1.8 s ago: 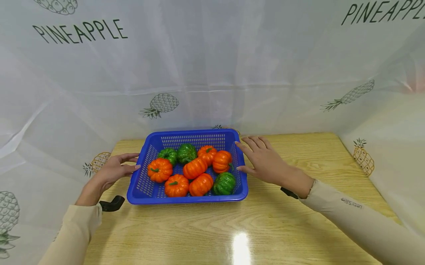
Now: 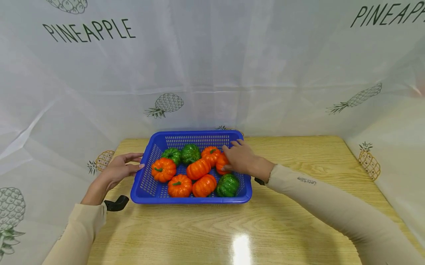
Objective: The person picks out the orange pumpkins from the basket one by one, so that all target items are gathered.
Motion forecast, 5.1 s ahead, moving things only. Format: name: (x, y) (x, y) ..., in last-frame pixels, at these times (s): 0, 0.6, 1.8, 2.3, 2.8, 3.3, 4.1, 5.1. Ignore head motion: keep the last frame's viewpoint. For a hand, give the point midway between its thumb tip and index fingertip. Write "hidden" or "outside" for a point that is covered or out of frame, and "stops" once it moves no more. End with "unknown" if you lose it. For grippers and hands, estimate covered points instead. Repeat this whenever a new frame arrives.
orange pumpkin: (224, 164) (222, 163) (265, 146) (269, 152) (268, 155) (263, 155) (262, 155) hidden
right hand: (223, 160) (221, 162) (267, 146) (271, 152) (269, 154) (264, 153) (260, 152) (224, 150)

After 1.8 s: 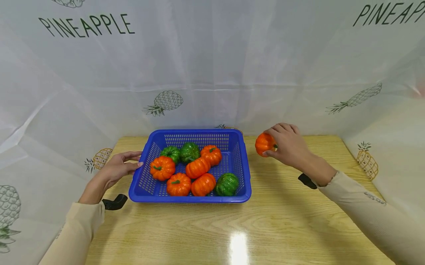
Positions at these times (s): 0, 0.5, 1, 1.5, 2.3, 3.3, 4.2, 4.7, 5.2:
orange pumpkin: (266, 145) (269, 152) (267, 154) (263, 154) (262, 154) hidden (266, 152) stops
right hand: (267, 145) (271, 151) (268, 154) (264, 152) (259, 151) (224, 149) (207, 156) (207, 160) (206, 161)

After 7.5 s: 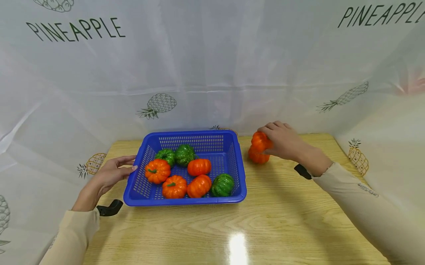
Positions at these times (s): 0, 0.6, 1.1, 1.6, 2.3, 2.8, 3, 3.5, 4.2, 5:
orange pumpkin: (262, 141) (282, 147) (283, 151) (280, 153) stops
right hand: (264, 143) (284, 148) (286, 154) (284, 154) (282, 154) (282, 155) (281, 152) (261, 147) (217, 159) (198, 167)

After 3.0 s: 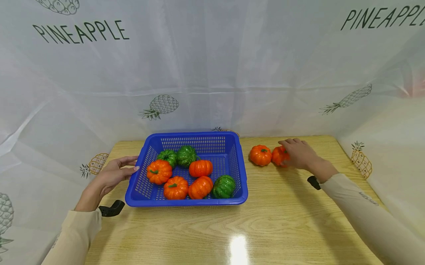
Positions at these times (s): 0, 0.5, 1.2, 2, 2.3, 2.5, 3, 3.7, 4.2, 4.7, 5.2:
orange pumpkin: (201, 169) (201, 169) (201, 169) (201, 169) (201, 169) (199, 170) (199, 170) (203, 167) (213, 158) (233, 151) (262, 149)
right hand: (283, 154) (263, 149) (218, 161) (199, 168) (196, 170) (194, 172) (196, 173) (203, 167) (212, 160) (236, 154) (265, 150)

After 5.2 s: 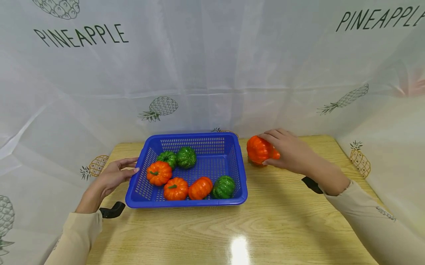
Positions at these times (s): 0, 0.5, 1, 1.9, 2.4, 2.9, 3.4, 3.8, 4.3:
orange pumpkin: (260, 149) (281, 150) (297, 151) (309, 155) (306, 157) stops
right hand: (264, 150) (285, 152) (302, 153) (316, 155) (314, 157) (314, 155) (315, 156) stops

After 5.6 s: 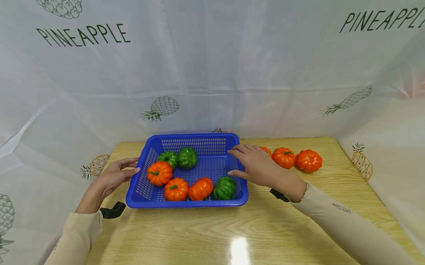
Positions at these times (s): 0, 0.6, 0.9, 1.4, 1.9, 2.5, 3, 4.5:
orange pumpkin: (201, 189) (201, 189) (201, 189) (200, 191) (201, 191) (204, 180) (222, 171) (271, 176)
right hand: (230, 164) (202, 176) (198, 180) (195, 185) (197, 191) (202, 180) (222, 171) (273, 177)

